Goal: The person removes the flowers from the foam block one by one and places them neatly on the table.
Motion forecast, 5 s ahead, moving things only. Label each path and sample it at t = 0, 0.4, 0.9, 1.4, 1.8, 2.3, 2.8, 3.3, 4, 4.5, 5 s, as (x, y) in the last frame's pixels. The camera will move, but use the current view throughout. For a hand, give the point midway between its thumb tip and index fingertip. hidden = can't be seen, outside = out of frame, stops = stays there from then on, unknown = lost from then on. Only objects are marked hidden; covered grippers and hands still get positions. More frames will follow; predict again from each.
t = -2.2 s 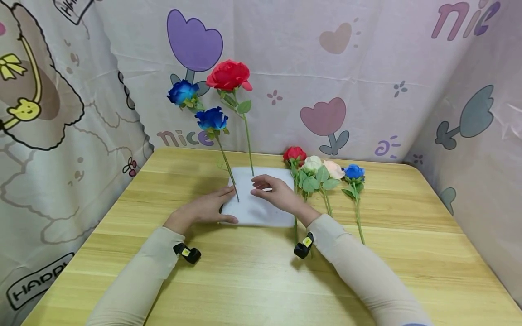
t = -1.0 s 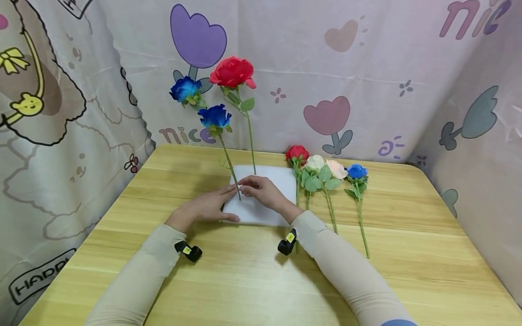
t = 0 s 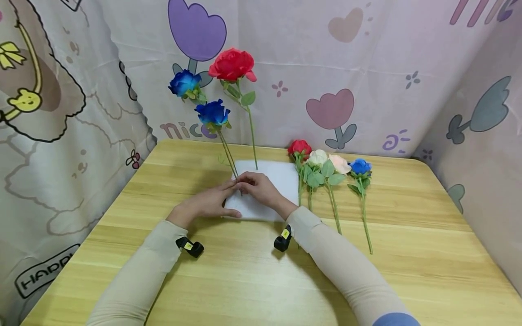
dark blue rose with thin stem: (222, 138) (223, 134) (232, 125) (242, 123) (256, 121) (293, 119) (335, 118) (350, 135) (365, 153) (382, 163) (388, 173)
right hand: (230, 184) (231, 181) (236, 176) (249, 176) (262, 176) (292, 174) (326, 175) (342, 187) (366, 198) (381, 206) (388, 212)

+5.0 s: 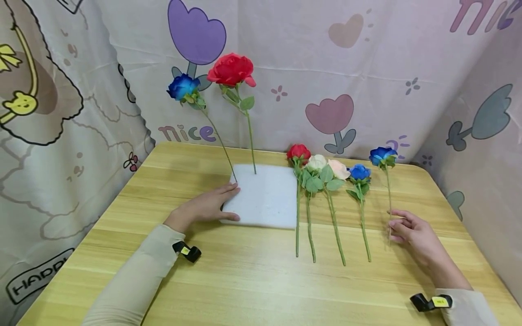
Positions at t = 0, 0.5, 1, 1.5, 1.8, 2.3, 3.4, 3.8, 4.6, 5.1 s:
dark blue rose with thin stem: (387, 179) (383, 190) stops
right hand: (388, 218) (385, 222) (384, 226) (380, 223) (381, 226) (377, 216) (312, 190) (292, 182) (262, 167) (253, 164)

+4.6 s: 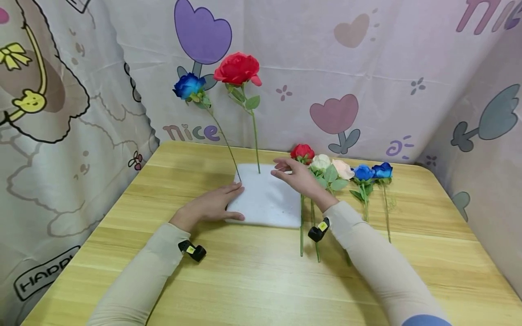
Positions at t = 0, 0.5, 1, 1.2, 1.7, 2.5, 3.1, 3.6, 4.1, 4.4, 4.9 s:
large red rose: (250, 106) (250, 106) (250, 106) (250, 106) (246, 107) (262, 105) (247, 86) (263, 76) (281, 83) (290, 88) (310, 97)
right hand: (267, 167) (257, 163) (251, 161) (251, 160) (251, 160) (253, 160) (254, 150) (263, 145) (276, 150) (286, 154) (307, 164)

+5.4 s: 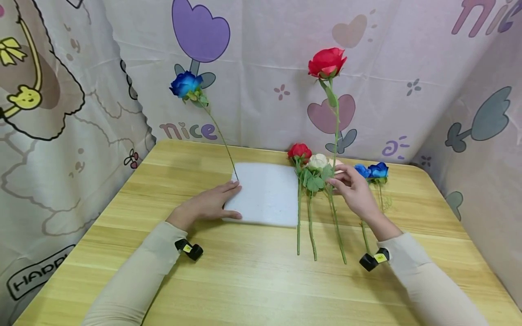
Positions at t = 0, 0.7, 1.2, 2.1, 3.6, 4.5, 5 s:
large red rose: (335, 107) (369, 124) (390, 146) (406, 171) (401, 198) stops
right hand: (328, 175) (363, 190) (385, 205) (403, 227) (407, 241) (404, 236) (374, 221)

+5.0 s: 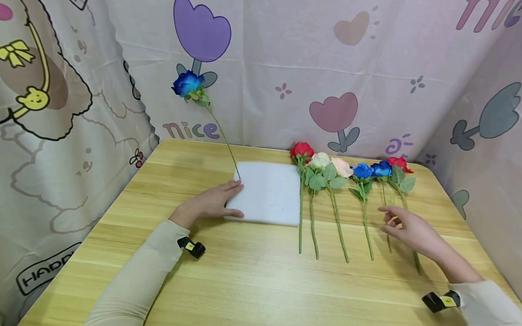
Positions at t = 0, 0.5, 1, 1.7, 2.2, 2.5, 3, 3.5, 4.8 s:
right hand: (376, 220) (345, 206) (319, 198) (287, 183) (268, 174) (258, 169) (249, 165) (242, 163) (229, 168)

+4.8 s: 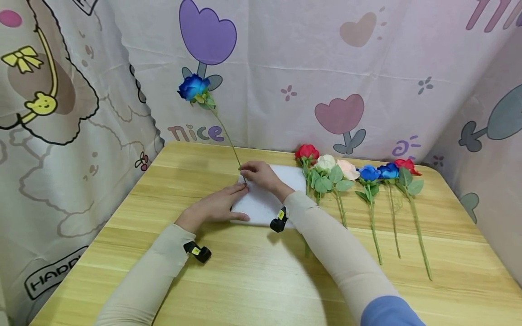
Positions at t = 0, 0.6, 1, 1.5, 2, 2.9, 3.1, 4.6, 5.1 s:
blue rose with leafy stem: (219, 119) (223, 117) (230, 112) (236, 100) (239, 103) (258, 113) (265, 115) (347, 128) (373, 141)
right hand: (234, 171) (235, 172) (236, 169) (241, 163) (249, 164) (270, 169) (276, 171) (348, 192) (375, 202)

